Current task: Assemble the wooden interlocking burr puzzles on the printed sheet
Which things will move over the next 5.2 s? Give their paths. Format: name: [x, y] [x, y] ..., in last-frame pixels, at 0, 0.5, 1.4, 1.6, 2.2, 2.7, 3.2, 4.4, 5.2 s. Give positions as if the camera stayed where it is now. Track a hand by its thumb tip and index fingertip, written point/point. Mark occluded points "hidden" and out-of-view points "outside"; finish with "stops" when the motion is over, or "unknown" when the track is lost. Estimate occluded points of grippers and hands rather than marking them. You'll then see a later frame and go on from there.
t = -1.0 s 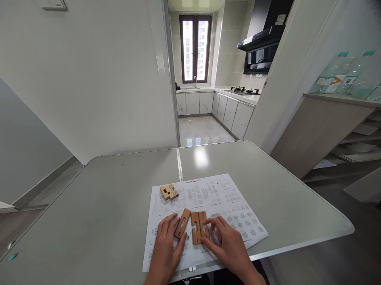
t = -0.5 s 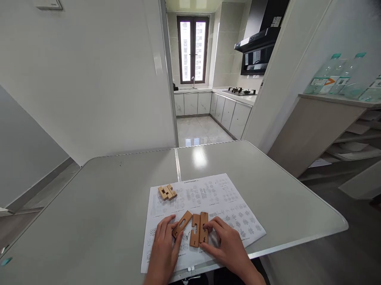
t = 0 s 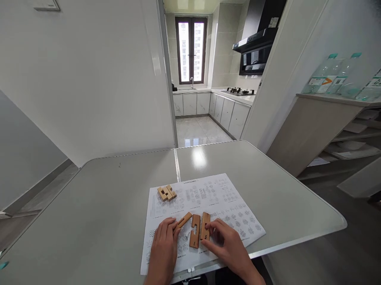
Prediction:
dark wooden slat with oval slot: [182, 222] [179, 220] [200, 204] [202, 207] [201, 205] [200, 203] stops
dark notched wooden slat: [205, 227] [203, 228] [203, 225] [204, 225] [204, 222] [207, 218] [206, 217] [209, 215] [211, 216]
left hand: [178, 229]/[178, 224] [176, 226]/[178, 225] [198, 206]/[201, 208] [199, 207]/[202, 211] [198, 207]/[200, 210] [198, 206]/[198, 211] [198, 205]/[198, 210] [198, 207]/[203, 208] [197, 205]/[203, 200]
right hand: [204, 240]/[206, 233] [203, 244]/[203, 234] [206, 242]/[202, 230] [206, 241]/[203, 229] [208, 237]/[203, 223] [215, 229]/[208, 219] [216, 228]/[209, 221] [217, 227]/[212, 219] [215, 229]/[218, 232]

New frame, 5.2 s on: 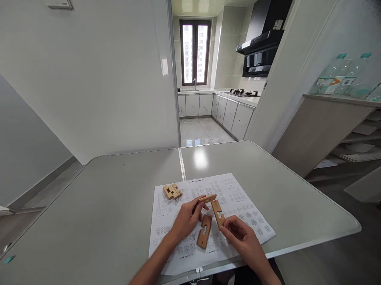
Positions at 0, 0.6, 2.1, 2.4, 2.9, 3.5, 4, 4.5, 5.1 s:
left hand: [204, 203]/[209, 198] [207, 206]/[212, 198] [207, 207]/[211, 205] [206, 206]/[212, 205] [207, 206]/[212, 201] [208, 208]/[213, 207] [208, 207]/[209, 208] [206, 205]/[210, 205] [208, 209]/[215, 197]
right hand: [223, 227]/[226, 231] [224, 230]/[227, 234] [226, 228]/[229, 232] [227, 226]/[229, 230] [226, 227]/[229, 231] [228, 226]/[231, 231] [230, 222]/[228, 224] [227, 220]/[222, 214] [226, 223]/[222, 220]

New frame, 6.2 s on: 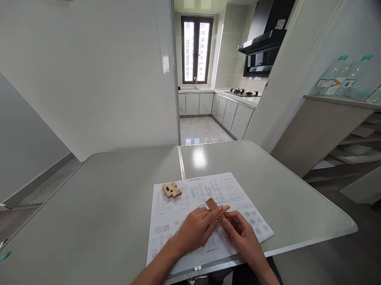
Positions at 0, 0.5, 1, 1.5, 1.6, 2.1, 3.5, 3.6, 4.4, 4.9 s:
dark wooden slat with oval slot: [219, 211] [216, 208] [208, 200] [207, 199] [207, 199] [208, 199] [220, 208] [220, 208] [221, 211] [219, 214]
dark notched wooden slat: [204, 228] [204, 228] [204, 228] [204, 228] [204, 228] [205, 227] [233, 207] [233, 207] [225, 220] [224, 219]
dark notched wooden slat: [216, 212] [216, 213] [210, 204] [210, 204] [210, 204] [209, 204] [216, 214] [216, 214] [217, 216] [217, 217]
left hand: [216, 222]/[226, 206] [210, 214]/[218, 203] [204, 207]/[209, 195] [203, 206]/[208, 194] [203, 206]/[208, 194] [203, 206]/[208, 194] [210, 214]/[221, 207] [209, 214]/[221, 207] [211, 217]/[220, 209] [219, 236]/[218, 201]
right hand: [223, 219]/[223, 221] [223, 221]/[221, 218] [224, 220]/[219, 215] [209, 241]/[211, 213] [209, 239]/[210, 214] [207, 238]/[209, 212] [235, 213]/[232, 203] [234, 213]/[231, 202] [228, 216]/[224, 204] [227, 218]/[225, 206]

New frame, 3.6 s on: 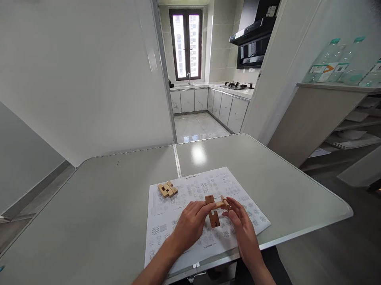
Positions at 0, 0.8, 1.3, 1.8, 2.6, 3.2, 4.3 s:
dark wooden slat with oval slot: [216, 205] [216, 209] [215, 211] [214, 211] [214, 215] [213, 216] [235, 178]
dark notched wooden slat: [226, 205] [218, 219] [218, 218] [216, 217] [214, 217] [213, 215] [235, 177]
dark notched wooden slat: [213, 211] [213, 214] [213, 214] [212, 214] [213, 217] [212, 215] [234, 175]
left hand: [205, 213]/[216, 205] [207, 215]/[216, 207] [217, 233]/[213, 199] [218, 233]/[211, 198] [217, 231]/[214, 204] [215, 228]/[210, 201] [206, 215]/[204, 194]
right hand: [230, 209]/[228, 199] [224, 213]/[221, 201] [223, 215]/[221, 203] [220, 218]/[219, 204] [215, 224]/[217, 208] [215, 224]/[217, 207] [232, 181]/[242, 175]

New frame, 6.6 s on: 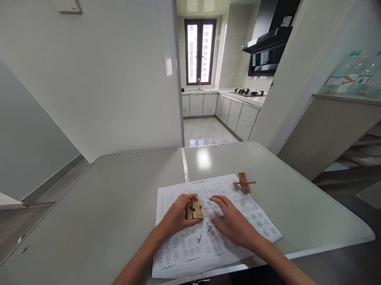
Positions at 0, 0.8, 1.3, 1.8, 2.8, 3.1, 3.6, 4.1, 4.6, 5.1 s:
pale notched wooden block: [189, 209] [188, 198] [186, 195] [186, 193] [192, 200] [193, 200] [192, 197] [193, 198] [194, 200] [184, 191]
pale notched wooden block: [200, 209] [199, 195] [194, 192] [194, 194] [196, 199] [198, 200] [189, 193] [190, 193] [191, 195] [184, 189]
left hand: [200, 221]/[199, 197] [195, 213]/[192, 192] [192, 204]/[186, 187] [189, 203]/[186, 187] [191, 207]/[193, 193] [193, 210]/[196, 195] [198, 207]/[192, 188] [197, 209]/[193, 189] [198, 213]/[194, 191] [187, 196]/[186, 186]
right hand: [216, 218]/[209, 200] [198, 206]/[199, 190] [192, 200]/[196, 185] [191, 202]/[193, 186] [190, 208]/[190, 191] [192, 205]/[190, 193] [197, 193]/[193, 192] [197, 192]/[193, 195] [197, 194]/[194, 197] [194, 199]/[195, 198]

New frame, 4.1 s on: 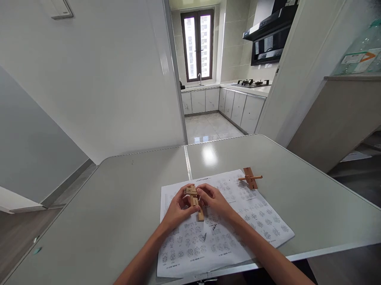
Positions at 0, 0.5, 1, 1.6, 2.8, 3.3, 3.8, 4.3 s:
pale notched wooden block: [193, 196] [194, 198] [184, 189] [184, 188] [192, 195] stops
pale notched wooden block: [200, 212] [200, 212] [200, 212] [202, 203] [197, 192] stops
pale notched wooden block: [190, 192] [192, 194] [184, 187] [184, 186] [189, 191] [190, 192] stops
left hand: [199, 207]/[195, 187] [200, 211]/[196, 188] [188, 194]/[188, 184] [188, 193]/[186, 181] [199, 202]/[192, 185] [199, 203]/[193, 186] [197, 203]/[194, 188] [196, 204]/[194, 188]

